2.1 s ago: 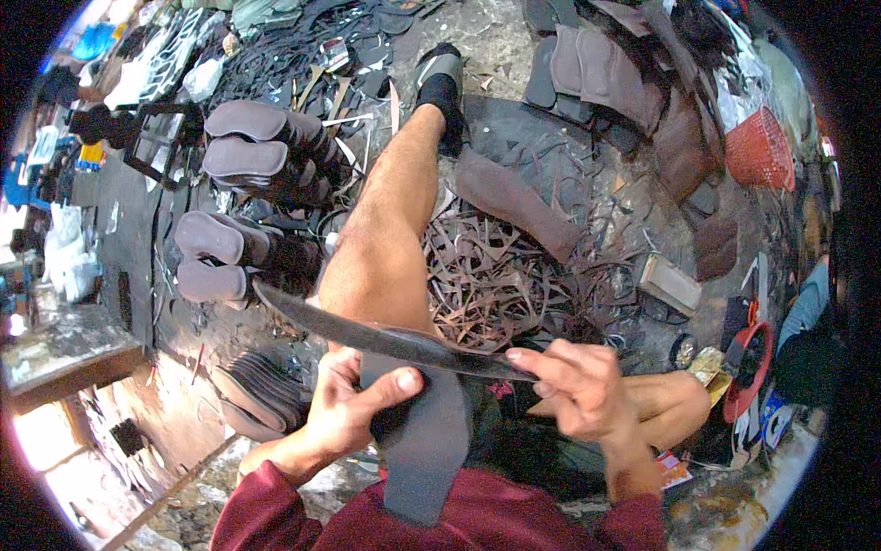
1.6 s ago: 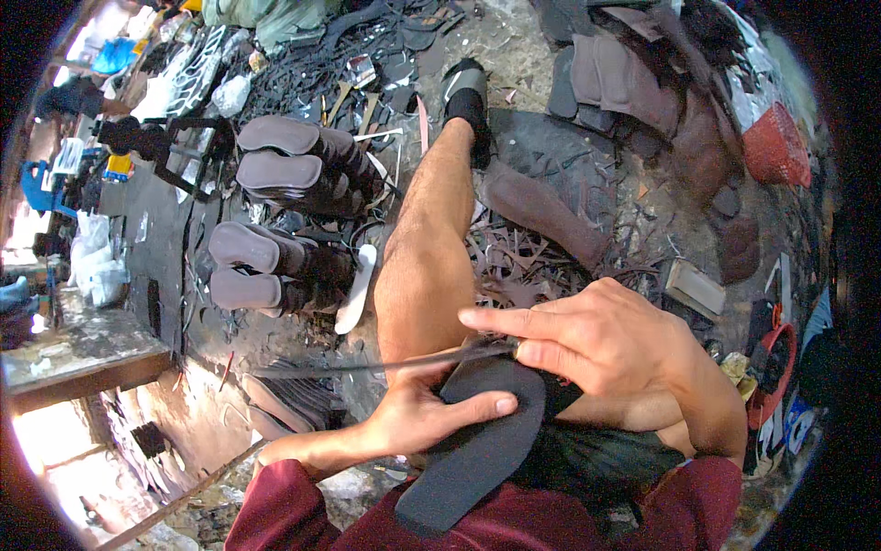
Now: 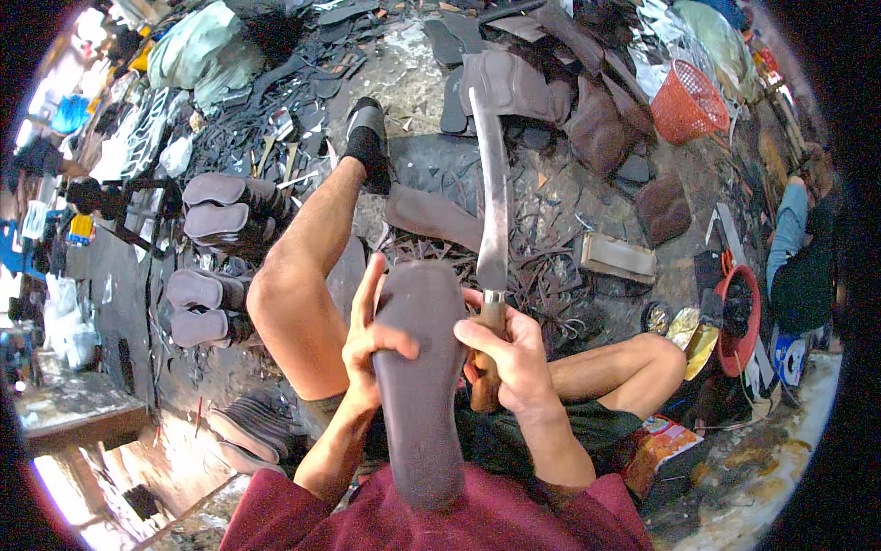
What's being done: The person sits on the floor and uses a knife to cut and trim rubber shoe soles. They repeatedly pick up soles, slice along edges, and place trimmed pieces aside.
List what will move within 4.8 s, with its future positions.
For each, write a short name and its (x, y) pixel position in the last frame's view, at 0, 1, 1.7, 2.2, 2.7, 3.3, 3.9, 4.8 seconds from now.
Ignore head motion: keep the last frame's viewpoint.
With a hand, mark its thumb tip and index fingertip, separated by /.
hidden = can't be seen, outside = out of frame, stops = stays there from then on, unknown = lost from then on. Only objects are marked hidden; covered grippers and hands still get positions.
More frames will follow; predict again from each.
long curved knife: (493, 241) hidden (607, 246) (647, 258) (601, 297) (475, 379) (320, 285) (362, 329)
dark rubber sole: (420, 379) (233, 434) hidden hidden (242, 429) stops
rubber sole with white marks: (434, 216) (434, 216) (434, 216) (441, 164) (409, 283) (374, 336) (378, 397) (356, 409)
left hand: (414, 327)/(392, 311) (260, 458)/(256, 467) (419, 240)/(445, 201) (440, 191)/(457, 169) (386, 270)/(383, 246) (373, 319)/(370, 289) (336, 325)/(351, 298) (374, 364)/(382, 344)
right hand: (469, 315)/(467, 289) (776, 313)/(761, 302) (603, 278)/(602, 284) (638, 293)/(659, 286) (657, 353)/(645, 344) (541, 428)/(533, 407) (425, 361)/(416, 319) (465, 336)/(439, 298)

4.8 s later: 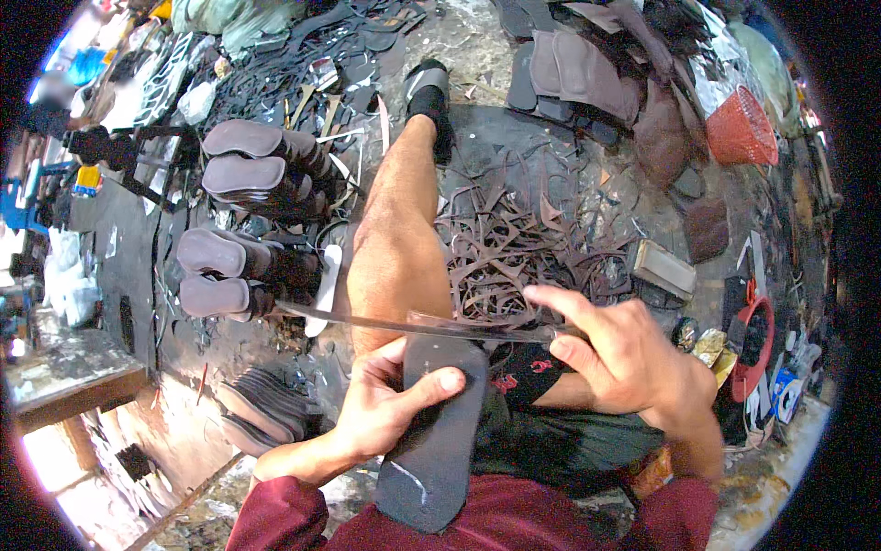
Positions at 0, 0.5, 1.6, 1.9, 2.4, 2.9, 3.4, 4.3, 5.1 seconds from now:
long curved knife: (440, 329) (533, 189) (467, 276) (447, 222) (407, 265) (491, 345) (413, 333) (601, 217) (562, 327)
rubber sole with white marks: (434, 427) (434, 371) (435, 291) (424, 290) (443, 378) (437, 409) (433, 424) (442, 252) (394, 329)
left hand: (458, 375)/(460, 347) (384, 330)/(451, 330) (505, 351)/(489, 320) (500, 354)/(482, 316) (434, 340)/(429, 287) (419, 337)/(431, 318) (436, 356)/(444, 321) (487, 300)/(487, 272) (511, 391)/(484, 341)
right hand: (560, 348)/(538, 304) (646, 292)/(606, 271) (537, 355)/(541, 322) (518, 305)/(518, 274) (533, 357)/(523, 314) (544, 394)/(541, 367) (549, 346)/(519, 309) (610, 382)/(614, 317) (596, 348)/(588, 310)

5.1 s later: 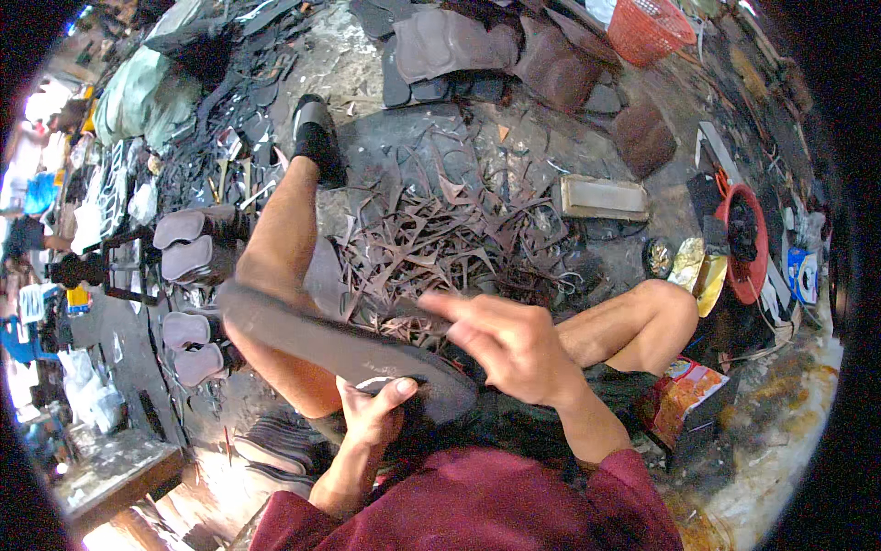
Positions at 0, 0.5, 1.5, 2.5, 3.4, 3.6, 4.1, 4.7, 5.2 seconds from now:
long curved knife: (420, 311) (486, 206) (480, 201) (550, 114) outside outside (645, 23) (624, 250) (615, 221)
rubber sole with white marks: (351, 351) (430, 353) (434, 335) (274, 485) stops
gray and brown rubber sole: (457, 41) (457, 41) (457, 41) (457, 41) (440, 79) (438, 183) (450, 145) (465, 94) (448, 79)
brown double-sole sheet: hidden hidden hidden hidden (439, 135) (482, 269) (498, 158) stops
left hand: (404, 383)/(373, 344) (421, 388)/(431, 366) (346, 370)/(294, 325) (261, 435)/(246, 445) (288, 323)/(259, 326) (407, 235)/(346, 160) (506, 247)/(471, 151) (494, 125)/(479, 93) (440, 103)/(416, 82)
right hand: (469, 321)/(448, 285) (447, 354)/(463, 276) (426, 338)/(429, 322) (515, 162)/(516, 150) (489, 60)/(490, 58) (494, 77)/(492, 78) (567, 61)/(562, 69) (585, 264)/(581, 258) (554, 293)/(548, 285)

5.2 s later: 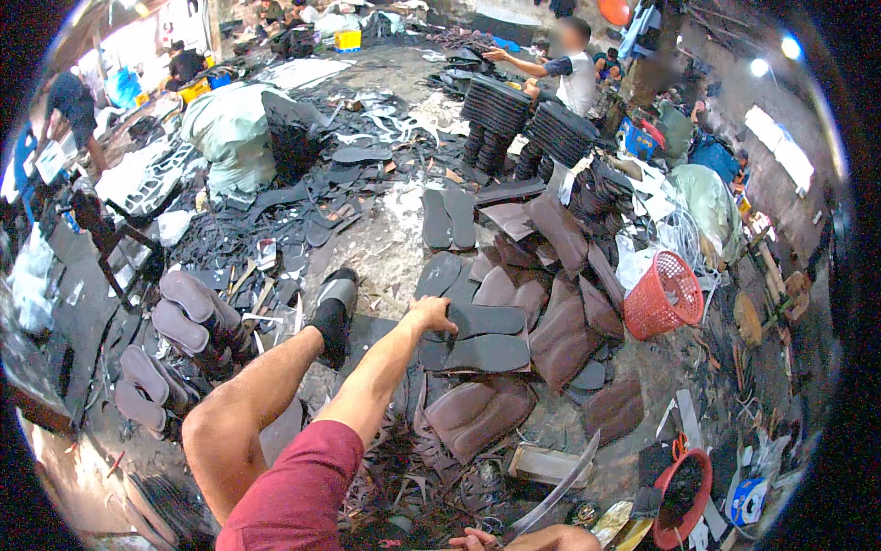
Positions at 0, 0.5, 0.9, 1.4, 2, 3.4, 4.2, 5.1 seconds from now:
long curved knife: (551, 499) (520, 467) (430, 524) outside (339, 492) (311, 458) (241, 495) (396, 525)
gray and brown rubber sole: (475, 320) (356, 347) (231, 430) (258, 476) (261, 478) (248, 541) (216, 539) (284, 474)
gray and brown rubber sole: (475, 354) (432, 311) (333, 357) (371, 411) (376, 442) (396, 417) stops
left hand: (457, 337)/(448, 305) (375, 377)/(353, 334) (240, 447)/(226, 406) (271, 480)/(265, 452) (283, 502)/(260, 461) (219, 475)/(243, 465) (266, 533)/(277, 510) (299, 490)/(312, 465)
right hand: (472, 538)/(470, 529) (479, 528)/(502, 504) outside outside outside/(369, 541) outside/(346, 532) (325, 534)/(308, 508) outside

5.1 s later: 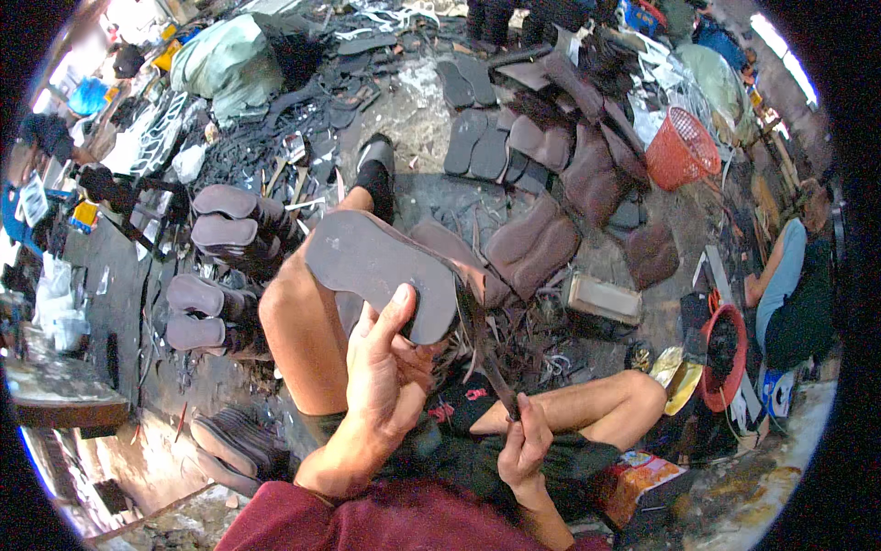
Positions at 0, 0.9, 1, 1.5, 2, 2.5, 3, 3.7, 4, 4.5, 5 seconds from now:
long curved knife: (485, 351) (356, 265) (350, 258) (311, 278) (405, 394) (329, 373) (365, 406) (572, 307) (455, 364) (415, 343) (532, 283)
gray and brown rubber sole: (383, 273) (364, 324) (364, 326) (368, 403) (367, 433) (383, 439) (427, 467) (285, 270) (336, 291) (349, 319) (410, 409)
left hand: (398, 293)/(403, 274) (403, 390)/(390, 347) (405, 393)/(394, 350) (351, 379)/(351, 340) (339, 370)/(355, 362) (381, 391)/(381, 381) (449, 434)/(453, 419) (327, 287)/(310, 253) (374, 313)/(361, 285) (408, 374)/(393, 334) (425, 370)/(423, 362)
right hand: (512, 419)/(519, 391) (423, 322)/(414, 301) (413, 318)/(407, 288) (416, 352)/(400, 319) (475, 421)/(460, 395) (433, 365)/(396, 328) (470, 396)/(434, 362) (569, 391)/(568, 364) (516, 428)/(515, 404) (491, 406)/(483, 372) (501, 346)/(481, 330)

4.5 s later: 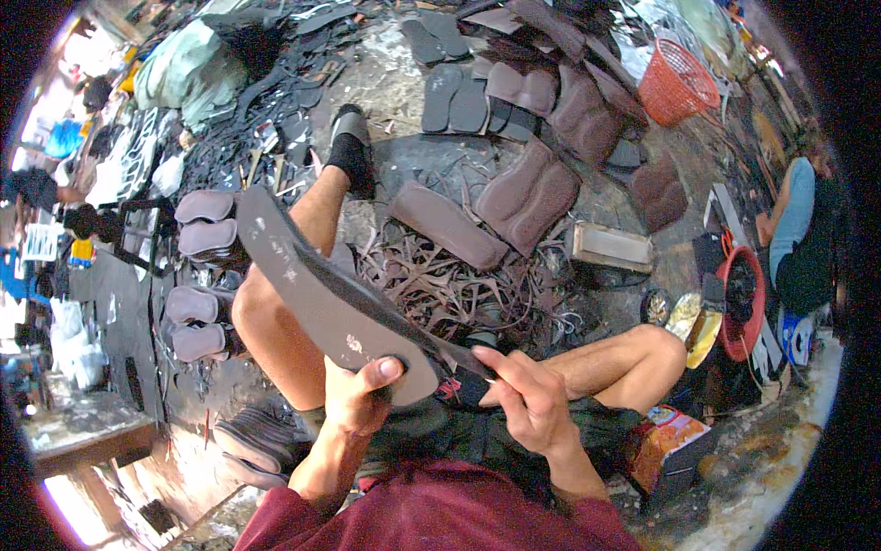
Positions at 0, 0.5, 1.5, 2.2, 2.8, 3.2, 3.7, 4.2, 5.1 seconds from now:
long curved knife: (399, 324) (523, 241) (497, 164) (453, 195) (479, 284) (438, 394) (327, 336) (371, 335) (482, 382)
gray and brown rubber sole: (328, 306) (404, 395) (204, 409) (242, 447) stops
gray and brown rubber sole: (449, 226) (449, 226) (449, 226) (430, 308) (414, 376) (411, 403) (408, 433) (443, 421) (359, 316)
left hand: (389, 363)/(374, 318) (411, 355)/(406, 347) (234, 427)/(213, 438) (307, 381)/(278, 372) (279, 347)/(304, 333) (301, 352)/(328, 347) (329, 369)/(340, 358) (342, 380)/(381, 355) (348, 363)/(329, 313)
right hand: (492, 384)/(477, 348) (493, 319)/(473, 300) (474, 205)/(477, 204) (472, 236)/(488, 212) (502, 368)/(496, 334) (498, 432)/(485, 409) (433, 353)/(402, 331) (427, 335)/(386, 313) (541, 434)/(535, 411)

